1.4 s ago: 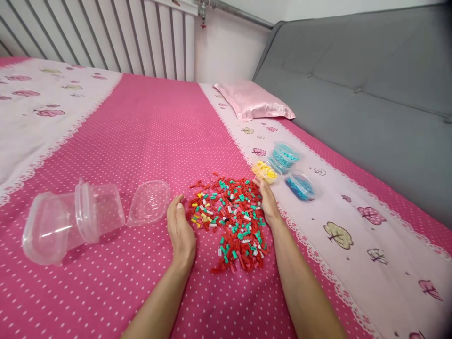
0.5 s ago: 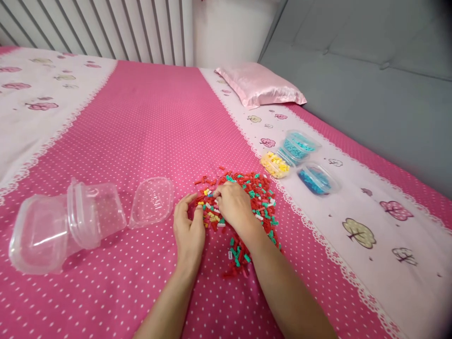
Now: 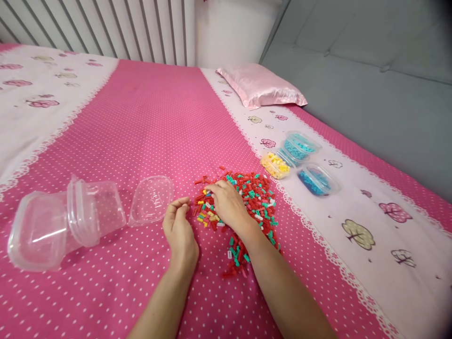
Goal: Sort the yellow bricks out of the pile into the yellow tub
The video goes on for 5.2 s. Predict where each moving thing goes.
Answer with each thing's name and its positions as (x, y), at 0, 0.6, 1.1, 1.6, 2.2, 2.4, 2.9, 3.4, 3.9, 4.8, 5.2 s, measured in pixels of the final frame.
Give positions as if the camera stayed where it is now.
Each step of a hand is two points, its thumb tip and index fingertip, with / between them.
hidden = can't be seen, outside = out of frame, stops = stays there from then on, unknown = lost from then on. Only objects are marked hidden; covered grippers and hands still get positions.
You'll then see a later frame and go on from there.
handful of yellow bricks: (207, 209) (207, 209) (207, 209) (207, 209) (214, 182) (204, 191) (185, 209) (174, 212) stops
left hand: (187, 205)/(187, 200) (189, 204)/(188, 202) (189, 204)/(188, 201) (189, 204)/(188, 201) (176, 201)/(184, 197) (179, 200)/(191, 196) (181, 201)/(189, 201) (172, 202)/(175, 206) (175, 205)/(178, 202) stops
right hand: (215, 193)/(204, 187) (215, 195)/(207, 193) (212, 197)/(205, 196) (210, 198)/(204, 196) (217, 184)/(211, 183) (209, 192)/(200, 191) (208, 188)/(197, 182) (204, 198)/(202, 200) (209, 190)/(205, 191) (206, 198)/(197, 197) (206, 207)/(198, 205)

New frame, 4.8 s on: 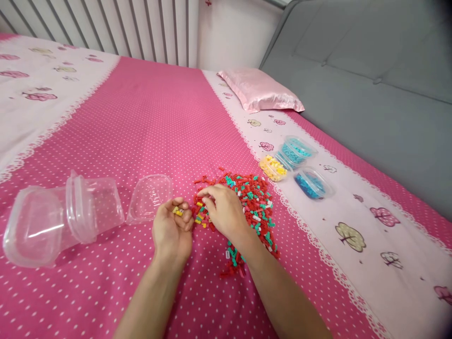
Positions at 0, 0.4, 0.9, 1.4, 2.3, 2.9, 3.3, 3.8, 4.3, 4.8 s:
handful of yellow bricks: (177, 212) (178, 212) (178, 207) (186, 203) (178, 211) (181, 211) (185, 211) (184, 215) (178, 216) (179, 216)
left hand: (177, 203)/(180, 201) (177, 203)/(179, 202) (165, 202)/(178, 193) (172, 195)/(185, 183) (164, 202)/(173, 202) (169, 201)/(178, 199) (176, 201)/(185, 198) (181, 202)/(185, 201) (176, 202)/(177, 204) (177, 202)/(178, 204)
right hand: (206, 198)/(197, 196) (205, 206)/(197, 204) (206, 195)/(202, 194) (219, 182)/(217, 174) (223, 208)/(221, 208) (239, 174)/(240, 174) (276, 164)/(276, 159) (220, 187)/(211, 179) (214, 217)/(210, 213) (235, 195)/(227, 191)

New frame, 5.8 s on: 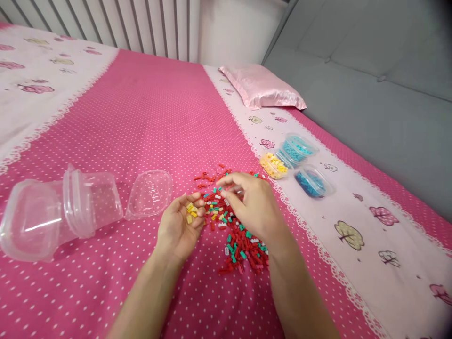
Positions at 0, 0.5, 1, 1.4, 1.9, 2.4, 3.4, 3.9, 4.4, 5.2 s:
handful of yellow bricks: (191, 212) (186, 212) (186, 212) (186, 212) (195, 213) (189, 211) (197, 212) (196, 214) (254, 235) (336, 265)
left hand: (190, 199)/(198, 196) (185, 199)/(189, 199) (184, 200)/(188, 199) (184, 200)/(188, 199) (192, 198)/(200, 197) (190, 200)/(194, 198) (194, 198)/(204, 197) (196, 199)/(203, 199) (262, 248)/(275, 238) (252, 263)/(239, 238)
right hand: (224, 192)/(214, 186) (225, 217)/(227, 215) (224, 215)/(221, 213) (230, 212)/(229, 213) (213, 194)/(218, 193) (222, 204)/(218, 204) (217, 191)/(212, 189) (218, 191)/(213, 183) (234, 231)/(234, 233) (332, 245)/(335, 253)

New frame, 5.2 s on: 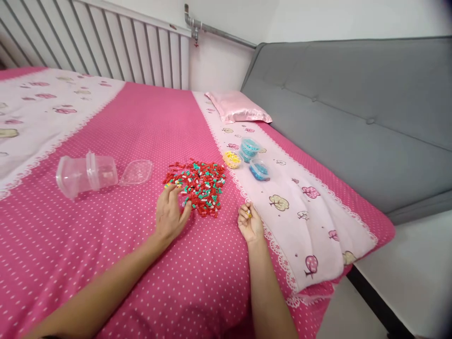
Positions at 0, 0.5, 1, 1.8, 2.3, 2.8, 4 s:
handful of yellow bricks: (249, 214) (248, 220) (249, 219) (239, 198) (242, 205) stops
small bunch of yellow bricks: (168, 186) (168, 186) (168, 188) (167, 191) (151, 185) hidden (156, 183)
left hand: (188, 203)/(183, 191) (203, 213)/(198, 194) (179, 191)/(178, 184) (167, 195)/(169, 189) (160, 189)/(157, 182) (160, 184)/(160, 185) (156, 182)/(154, 185)
right hand: (248, 202)/(250, 206) (249, 205)/(250, 209) (248, 206)/(250, 210) (240, 189)/(239, 189) (244, 197)/(242, 195) stops

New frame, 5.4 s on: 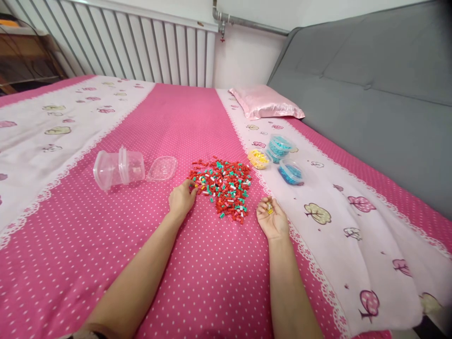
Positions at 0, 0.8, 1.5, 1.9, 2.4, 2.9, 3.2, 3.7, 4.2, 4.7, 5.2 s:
handful of yellow bricks: (269, 209) (270, 208) (270, 209) (270, 209) (270, 209) (270, 211) (263, 217) (238, 221) (256, 213) (269, 207) (269, 207)
small bunch of yellow bricks: hidden (190, 181) hidden hidden hidden (202, 197) (219, 204) hidden hidden hidden hidden
left hand: (196, 188)/(194, 185) (191, 180)/(192, 180) (218, 201)/(221, 200) (215, 205)/(223, 201) (218, 204)/(223, 202) (209, 184)/(208, 187) (217, 192)/(225, 192) (233, 205)/(246, 195) (212, 182)/(209, 168) (204, 191)/(205, 187) (183, 187)/(184, 187)
right hand: (271, 199)/(271, 198) (271, 197)/(271, 198) (271, 196)/(271, 197) (271, 196)/(271, 197) (271, 197)/(271, 198) (271, 197)/(271, 198) (271, 206)/(270, 205) (244, 211)/(246, 204) unknown

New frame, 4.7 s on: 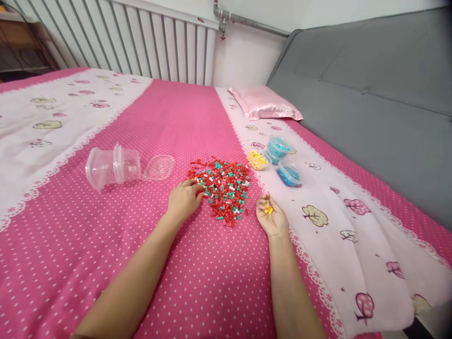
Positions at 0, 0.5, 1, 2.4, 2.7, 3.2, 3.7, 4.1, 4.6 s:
left hand: (202, 192)/(203, 188) (181, 188)/(182, 187) (188, 184)/(193, 178) (198, 182)/(194, 172) (199, 182)/(195, 175) (200, 182)/(193, 172) (201, 183)/(193, 177) (187, 178)/(192, 174) (191, 182)/(193, 179)

